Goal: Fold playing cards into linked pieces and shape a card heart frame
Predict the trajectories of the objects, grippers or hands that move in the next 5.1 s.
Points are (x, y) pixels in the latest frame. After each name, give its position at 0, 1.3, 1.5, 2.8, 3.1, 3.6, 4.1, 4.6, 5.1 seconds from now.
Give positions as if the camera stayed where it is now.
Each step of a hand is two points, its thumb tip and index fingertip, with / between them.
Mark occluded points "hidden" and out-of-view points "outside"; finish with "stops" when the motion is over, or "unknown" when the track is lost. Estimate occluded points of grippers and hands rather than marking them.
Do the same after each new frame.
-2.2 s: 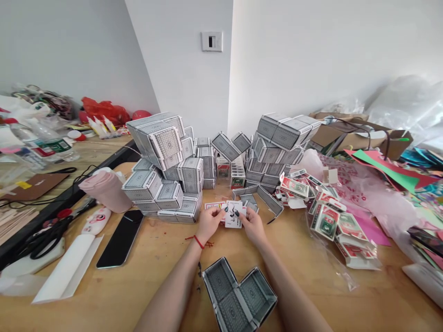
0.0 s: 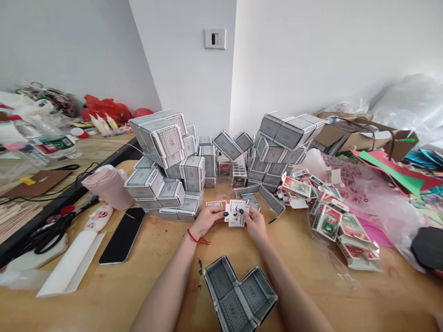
left hand: (229, 214)/(231, 211) (231, 215)/(230, 215) (229, 213)/(230, 214) (228, 210)/(228, 217) (229, 211)/(227, 219) (228, 213)/(227, 220) (228, 212)/(230, 215) (226, 210)/(223, 221) (222, 207)/(225, 212)
right hand: (241, 211)/(239, 210) (240, 213)/(237, 211) (239, 213)/(237, 212) (242, 209)/(240, 206) (241, 211)/(240, 210) (239, 213)/(240, 214) (238, 213)/(238, 214) (235, 214)/(236, 216) (237, 213)/(232, 215)

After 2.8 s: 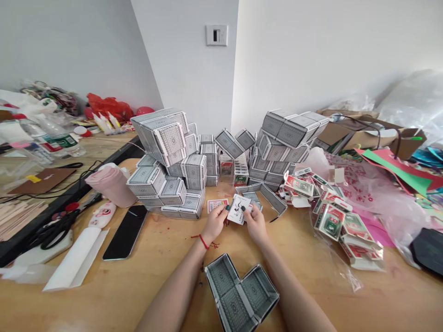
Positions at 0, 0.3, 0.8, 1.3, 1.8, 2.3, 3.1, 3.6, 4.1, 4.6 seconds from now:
left hand: (229, 209)/(229, 216) (230, 210)/(229, 218) (230, 211)/(228, 219) (229, 211)/(231, 214) (227, 209)/(224, 219) (224, 205)/(226, 211) (229, 212)/(230, 218) (229, 212)/(230, 219) (235, 217)/(234, 225) (233, 216)/(233, 223)
right hand: (243, 208)/(241, 205) (242, 210)/(241, 209) (241, 212)/(241, 213) (239, 212)/(239, 212) (236, 213)/(238, 214) (238, 212)/(233, 214) (241, 212)/(236, 212) (242, 211)/(237, 212) (244, 212)/(240, 214) (245, 210)/(241, 204)

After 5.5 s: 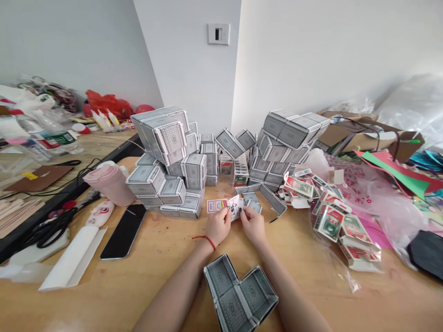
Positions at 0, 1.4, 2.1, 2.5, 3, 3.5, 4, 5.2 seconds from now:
black-and-white joker playing card: (235, 207) (236, 207) (236, 211) (236, 212) (233, 214) (228, 220) (227, 219) (231, 210)
left hand: (230, 212)/(228, 221) (231, 209)/(225, 219) (233, 212)/(225, 222) (233, 213)/(226, 222) (233, 212)/(230, 214) (236, 211)/(235, 212) (233, 209)/(234, 210) (226, 208)/(229, 201)
right hand: (241, 211)/(237, 211) (245, 204)/(237, 203) (243, 208)/(237, 209) (242, 209)/(236, 214) (236, 213)/(232, 220) (231, 218)/(227, 224) (229, 217)/(227, 224) (236, 213)/(237, 203)

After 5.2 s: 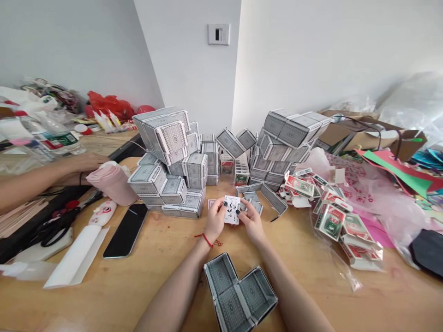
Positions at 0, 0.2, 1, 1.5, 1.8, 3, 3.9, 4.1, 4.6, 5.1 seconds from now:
black-and-white joker playing card: (232, 209) (233, 212) (234, 217) (234, 221) (234, 222) (230, 218) (223, 174) (221, 175) (229, 177) (244, 173)
left hand: (227, 207)/(230, 201) (227, 208)/(230, 206) (227, 209)/(231, 207) (227, 210)/(231, 212) (228, 211)/(232, 214) (230, 206)/(231, 212) (220, 162)/(225, 164) (218, 159)/(222, 161) (227, 163)/(232, 165) (245, 173)/(243, 171)
right hand: (237, 212)/(238, 203) (238, 211)/(239, 206) (240, 211)/(239, 207) (242, 213)/(241, 212) (240, 207)/(237, 213) (235, 214)/(228, 213) (250, 179)/(241, 174) (326, 244)/(285, 243) unknown

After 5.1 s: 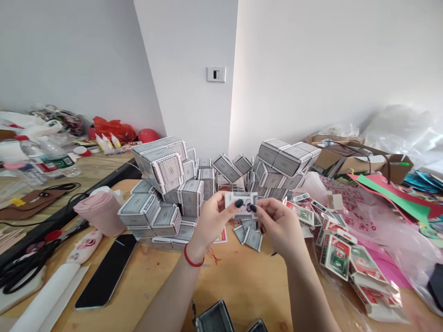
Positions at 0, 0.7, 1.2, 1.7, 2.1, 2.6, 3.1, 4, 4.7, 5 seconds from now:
black-and-white joker playing card: (242, 205) (241, 206) (238, 214) (239, 214) (240, 218) (236, 226) (239, 225) (240, 214) (235, 220) (241, 220)
left hand: (243, 205)/(240, 201) (233, 201)/(235, 200) (225, 207)/(231, 208) (229, 207)/(235, 199) (230, 208)/(235, 207) (222, 212)/(230, 217) (229, 210)/(236, 215) (242, 204)/(247, 200) (237, 200)/(245, 205) (244, 206)/(251, 204)
right hand: (254, 207)/(255, 211) (250, 205)/(244, 200) (247, 205)/(243, 205) (249, 208)/(248, 205) (248, 210)/(244, 202) (246, 215)/(244, 215) (244, 210)/(230, 211) (245, 209)/(232, 205) (241, 212)/(229, 209) (243, 209)/(240, 221)

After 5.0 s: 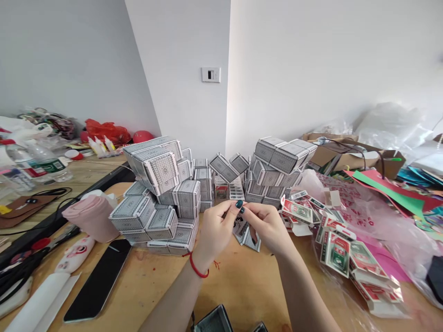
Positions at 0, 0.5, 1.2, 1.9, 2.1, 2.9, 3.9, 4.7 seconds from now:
black-and-white joker playing card: (239, 219) (235, 223) (234, 206) (235, 210) (235, 211) (238, 211) (239, 206) (235, 206)
left hand: (241, 205)/(248, 203) (233, 203)/(240, 212) (229, 206)/(232, 203) (222, 204)/(227, 197) (223, 203)/(228, 197) (225, 207)/(235, 198) (236, 219)/(233, 218) (228, 218)/(230, 216)
right hand: (241, 208)/(237, 222) (240, 217)/(225, 214) (239, 208)/(234, 205) (244, 206)/(242, 211) (242, 208)/(243, 213) (240, 206)/(238, 211) (246, 200)/(236, 198) (238, 201)/(230, 202)

